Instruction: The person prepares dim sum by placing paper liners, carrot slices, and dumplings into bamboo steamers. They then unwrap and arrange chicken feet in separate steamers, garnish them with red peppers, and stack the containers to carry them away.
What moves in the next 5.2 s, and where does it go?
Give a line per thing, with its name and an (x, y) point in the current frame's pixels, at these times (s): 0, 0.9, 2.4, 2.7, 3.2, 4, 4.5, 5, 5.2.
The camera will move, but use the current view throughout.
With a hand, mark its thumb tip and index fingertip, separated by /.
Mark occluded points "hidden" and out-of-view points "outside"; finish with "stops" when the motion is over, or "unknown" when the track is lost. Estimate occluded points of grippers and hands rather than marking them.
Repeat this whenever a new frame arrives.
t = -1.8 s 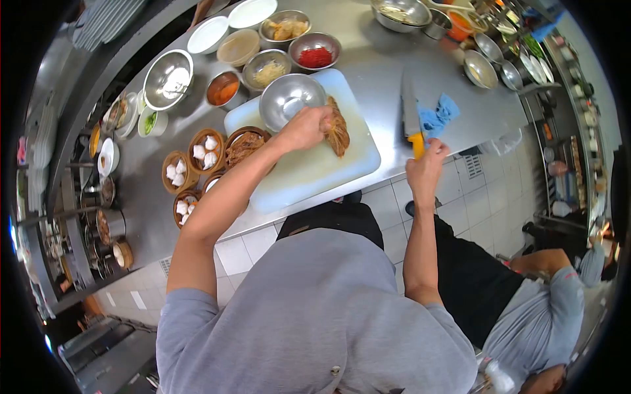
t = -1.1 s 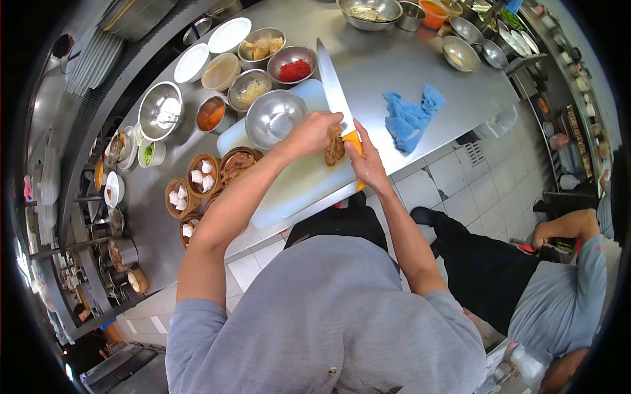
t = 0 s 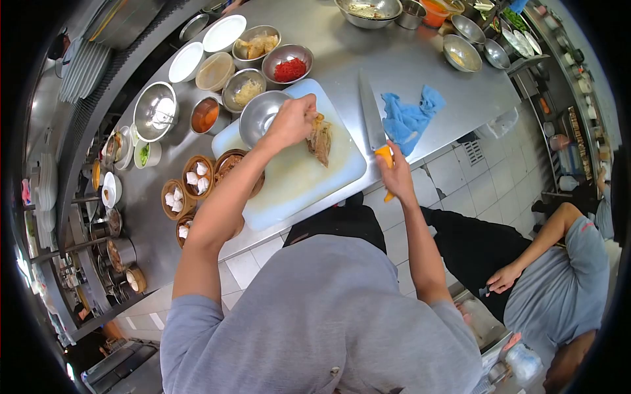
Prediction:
knife with orange handle: (377, 136) (365, 113) stops
portion of chicken feet: (319, 141) (268, 215) (220, 215) (217, 218) (209, 224) (219, 220) stops
clear plastic wrapper: (319, 135) (245, 219) (203, 221) (198, 223) (186, 224) (204, 226) (203, 194) (397, 124) (492, 115)
left hand: (313, 114)/(310, 112) (224, 224)/(223, 227) (192, 235)/(192, 234) (190, 233)/(191, 233) (176, 223)/(177, 221) (201, 238)/(197, 236) (197, 237)/(195, 233) (257, 182)/(252, 170) (362, 150)/(364, 138)
right hand: (378, 158)/(386, 141) (263, 230)/(269, 215) (224, 216)/(224, 215) (209, 218)/(207, 217) (194, 220)/(189, 212) (215, 222)/(207, 221) (211, 192)/(210, 187) (406, 130)/(412, 127) (498, 124)/(501, 122)

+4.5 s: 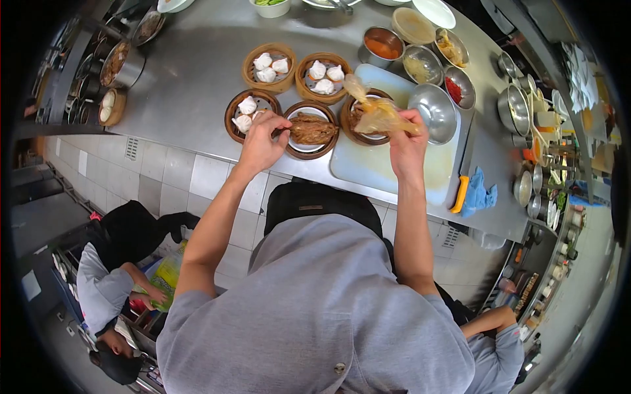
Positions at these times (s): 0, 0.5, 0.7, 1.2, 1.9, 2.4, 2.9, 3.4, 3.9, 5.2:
clear plastic wrapper: (377, 113) (501, 208) (522, 242) hidden hidden hidden hidden hidden hidden hidden
left hand: (285, 130)/(287, 124) (422, 156)/(429, 145) (471, 199)/(477, 194) (471, 204)/(469, 202) (374, 179)/(374, 177) (234, 182)/(233, 182) (248, 184)/(246, 183) (207, 136)/(208, 137) stops
right hand: (389, 122)/(396, 118) (502, 215)/(504, 217) (521, 249)/(523, 249) (512, 222)/(516, 219) (486, 160)/(490, 152) (411, 65)/(415, 55) (410, 62)/(412, 62) (398, 91)/(400, 89) (392, 104)/(393, 103) (339, 99)/(340, 96)

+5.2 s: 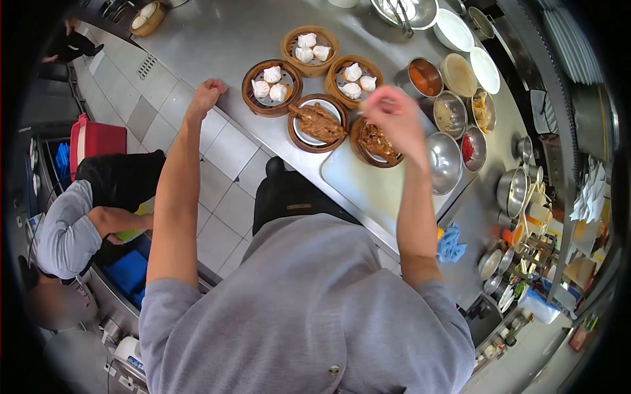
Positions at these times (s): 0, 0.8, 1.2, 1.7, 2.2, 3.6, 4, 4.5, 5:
right hand: (364, 108)/(366, 105) (441, 97)/(443, 97) (477, 136)/(479, 134) (466, 151)/(468, 147) (483, 148)/(483, 147) (476, 145)/(477, 142) (469, 148)/(472, 145) (480, 147)/(480, 144) (490, 147)/(490, 143)

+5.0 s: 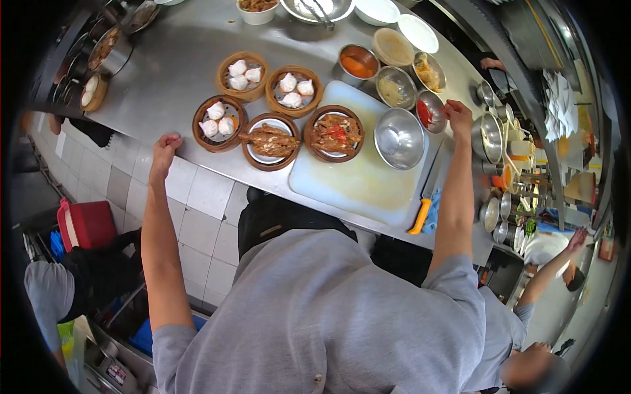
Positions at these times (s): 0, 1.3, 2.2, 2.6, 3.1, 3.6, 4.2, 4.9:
dark bamboo steamer of dumplings: (219, 122) (219, 122) (220, 124) (195, 113) (213, 58) (226, 58) stops
light bamboo steamer of dumplings: (294, 91) (294, 91) (294, 91) (294, 91) (294, 91) (294, 91) (299, 76) (298, 51)
left hand: (179, 140)/(179, 138) (181, 144)/(181, 140) (201, 135)/(195, 136) (174, 123)/(172, 125) (199, 60)/(195, 63) (220, 63)/(214, 67) (219, 67)/(219, 64) (229, 83)/(222, 65)
right hand: (445, 104)/(445, 100) (275, 139)/(270, 131) (442, 202)/(445, 201) (451, 196)/(455, 195) (329, 91)/(336, 82) (319, 90)/(323, 92) (324, 72)/(332, 77) (330, 47)/(337, 51)

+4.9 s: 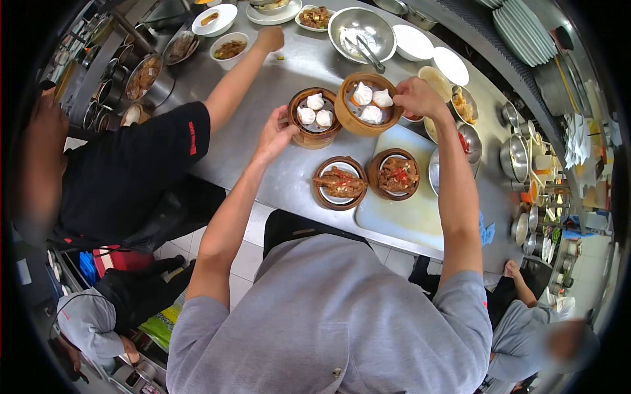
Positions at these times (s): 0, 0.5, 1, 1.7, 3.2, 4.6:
portion of chicken feet: (340, 183) (340, 183) (340, 183) (340, 183) (404, 172) (350, 73)
dark bamboo steamer with white plate: (340, 183) (340, 183) (340, 183) (340, 183) (402, 173) (349, 77)
bamboo steamer of chicken feet: (394, 174) (394, 174) (394, 174) (394, 174) hidden (345, 106)
dark bamboo steamer of dumplings: (315, 112) (315, 128) (314, 127) (314, 127) (314, 127) hidden
light bamboo steamer of dumplings: (369, 102) (318, 106) (319, 106) (319, 106) (319, 106) hidden
left hand: (299, 127)/(287, 108) (312, 143)/(288, 104) (306, 151)/(282, 120) (333, 207)/(311, 194) (386, 200)/(382, 152) (338, 132)/(317, 65)
right hand: (396, 99)/(400, 101) (344, 99)/(352, 101) (379, 120)/(383, 109) (404, 212)/(402, 200) (404, 205)/(432, 180) (355, 131)/(377, 89)

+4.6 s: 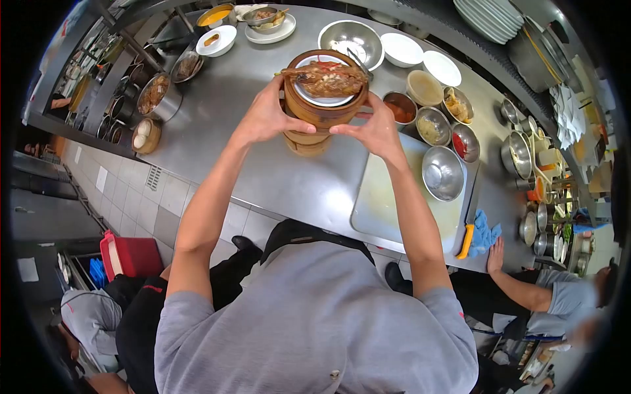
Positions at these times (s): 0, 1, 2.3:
portion of chicken feet: (326, 79) (318, 87) (316, 235)
dark bamboo steamer with white plate: (326, 83) (316, 90) (314, 236)
bamboo steamer of chicken feet: (326, 110) (310, 113) hidden
left hand: (316, 132)/(296, 75) (280, 84)/(297, 90) (294, 221)/(310, 216)
right hand: (332, 130)/(352, 91) (327, 120)/(341, 102) (343, 248)/(333, 234)

